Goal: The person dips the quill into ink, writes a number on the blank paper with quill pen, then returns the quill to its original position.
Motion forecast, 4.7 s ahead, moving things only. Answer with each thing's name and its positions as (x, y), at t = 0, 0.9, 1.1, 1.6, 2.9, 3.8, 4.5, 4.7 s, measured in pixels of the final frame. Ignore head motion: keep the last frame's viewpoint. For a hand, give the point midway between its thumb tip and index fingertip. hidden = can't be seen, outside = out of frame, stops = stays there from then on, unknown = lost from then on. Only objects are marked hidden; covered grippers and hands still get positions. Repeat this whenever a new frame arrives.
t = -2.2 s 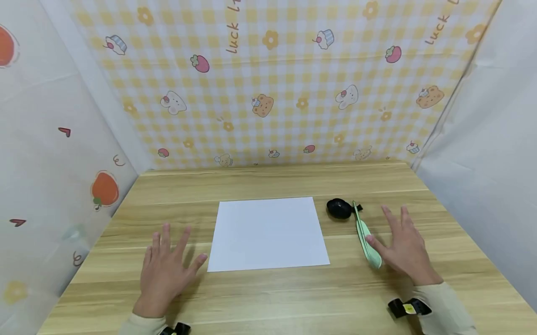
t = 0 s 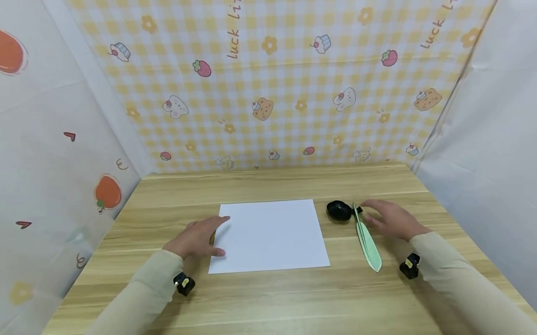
right hand: (363, 212) (358, 215) (357, 216) (356, 216) (357, 220) stops

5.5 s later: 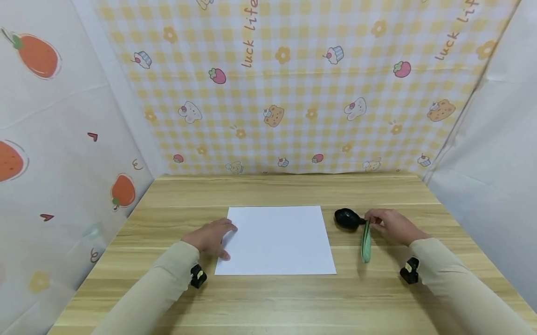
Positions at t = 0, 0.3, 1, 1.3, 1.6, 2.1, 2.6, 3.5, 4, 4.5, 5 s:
green feather quill pen: (367, 241) (366, 234) (371, 225) (377, 219) (384, 210) (391, 201) (396, 200) (397, 202) (394, 203) (390, 203) (385, 204)
right hand: (367, 225) (368, 224) (370, 220) (372, 220) (373, 217) (375, 213) (375, 211) (369, 208) (366, 209) (362, 209) (358, 211)

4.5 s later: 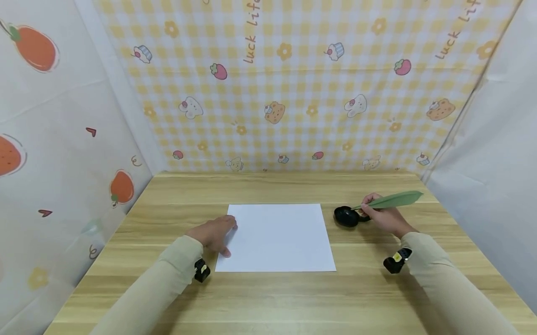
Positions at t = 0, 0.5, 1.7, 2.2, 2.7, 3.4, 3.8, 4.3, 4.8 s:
green feather quill pen: (388, 201) (384, 202) (375, 202) (375, 202) (376, 200) (370, 198) (365, 197) (358, 196) (350, 197)
right hand: (361, 207) (357, 208) (352, 213) (352, 213) (353, 210) (346, 208) (341, 208) (334, 207) (327, 207)

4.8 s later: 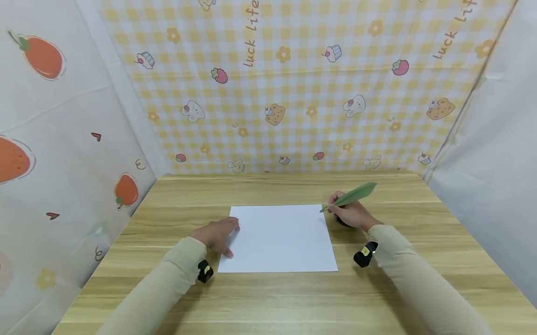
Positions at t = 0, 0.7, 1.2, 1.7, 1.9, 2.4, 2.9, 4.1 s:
green feather quill pen: (350, 196) (335, 197) (326, 198) (316, 199) (311, 200) (304, 199) (300, 200) (299, 201)
right hand: (327, 207) (315, 207) (305, 209) (294, 209) (291, 209) (285, 208) stops

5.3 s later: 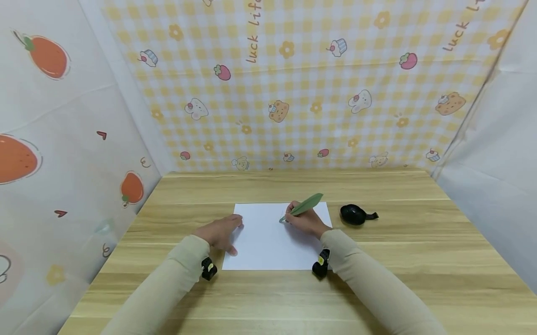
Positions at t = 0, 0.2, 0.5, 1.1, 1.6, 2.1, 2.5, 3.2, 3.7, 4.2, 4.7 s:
green feather quill pen: (303, 207) (303, 208) (303, 210) (301, 215) (302, 222) (304, 230) (309, 235) (320, 233) (322, 228) (320, 221) (314, 217)
right hand: (283, 217) (283, 218) (282, 222) (281, 230) (281, 239) (283, 248) (288, 254) (300, 253) (303, 247) (300, 241) (296, 235)

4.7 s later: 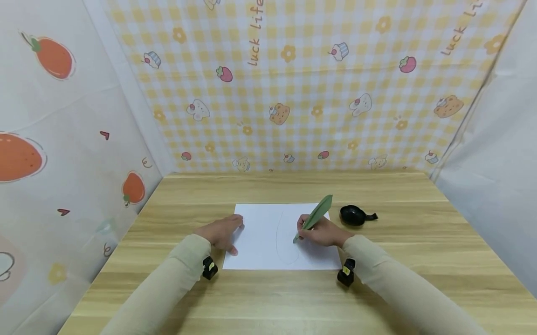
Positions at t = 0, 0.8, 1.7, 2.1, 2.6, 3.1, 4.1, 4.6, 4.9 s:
green feather quill pen: (315, 217) (305, 215) (296, 216) (295, 217) (296, 218) (298, 217) (340, 206) (365, 203) (377, 203)
right hand: (297, 235) (289, 232) (280, 234) (279, 234) (279, 235) (280, 233) (317, 216) (339, 209) (350, 206)

